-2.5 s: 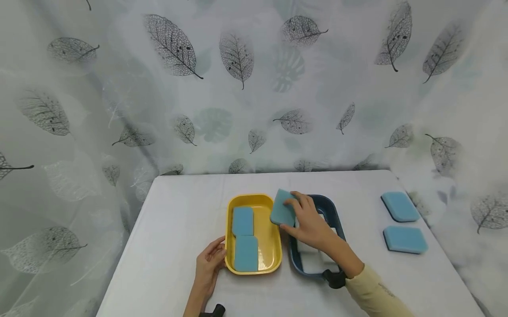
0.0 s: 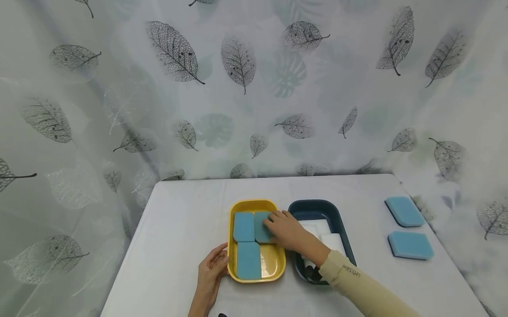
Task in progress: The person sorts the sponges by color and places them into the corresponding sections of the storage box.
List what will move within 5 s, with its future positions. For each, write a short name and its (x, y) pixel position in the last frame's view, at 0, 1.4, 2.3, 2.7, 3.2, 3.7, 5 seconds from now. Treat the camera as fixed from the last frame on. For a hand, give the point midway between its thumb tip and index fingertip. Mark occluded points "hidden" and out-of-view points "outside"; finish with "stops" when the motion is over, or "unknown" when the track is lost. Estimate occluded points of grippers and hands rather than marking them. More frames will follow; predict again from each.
light blue sponge: (410, 246) (410, 246) (410, 246) (410, 246) (408, 243) (409, 244) (383, 221)
right hand: (269, 234) (274, 232) (343, 219) (376, 222) (421, 233) (431, 248) (397, 221)

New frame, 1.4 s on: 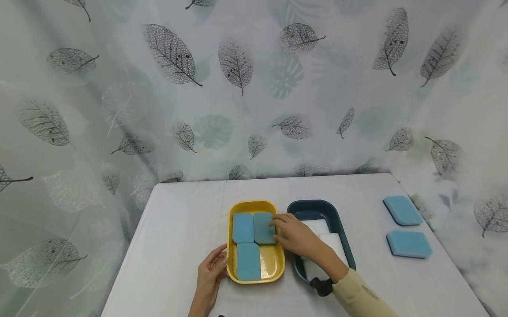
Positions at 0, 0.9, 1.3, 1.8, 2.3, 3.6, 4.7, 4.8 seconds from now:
light blue sponge: (409, 245) (409, 245) (409, 245) (405, 242) (407, 242) (381, 220) (303, 217) (296, 217)
right hand: (273, 233) (341, 219) (374, 221) (418, 232) (429, 246) (395, 220) (314, 212) (307, 212)

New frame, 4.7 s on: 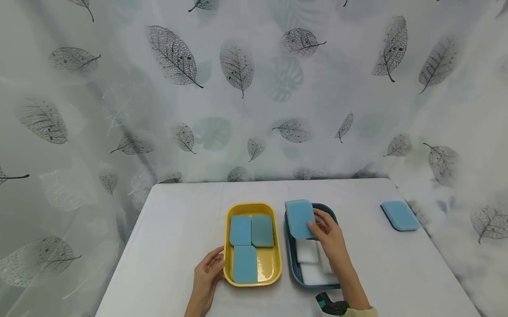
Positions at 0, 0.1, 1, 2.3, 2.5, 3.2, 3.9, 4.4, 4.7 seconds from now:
light blue sponge: (301, 219) (294, 220) (261, 215) (252, 226) stops
right hand: (312, 215) (305, 214) (267, 205) (253, 215) (253, 216) (258, 211) (303, 188) (359, 186) (390, 191)

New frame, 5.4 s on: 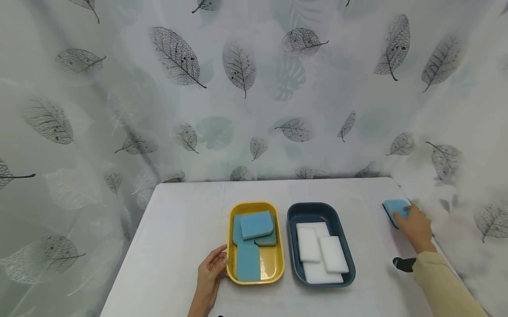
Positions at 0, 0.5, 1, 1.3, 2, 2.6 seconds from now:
light blue sponge: (399, 212) (394, 212) (380, 209) (355, 204) (307, 220) (274, 238)
right hand: (407, 212) (401, 213) (385, 208) (360, 203) (308, 223) (278, 243)

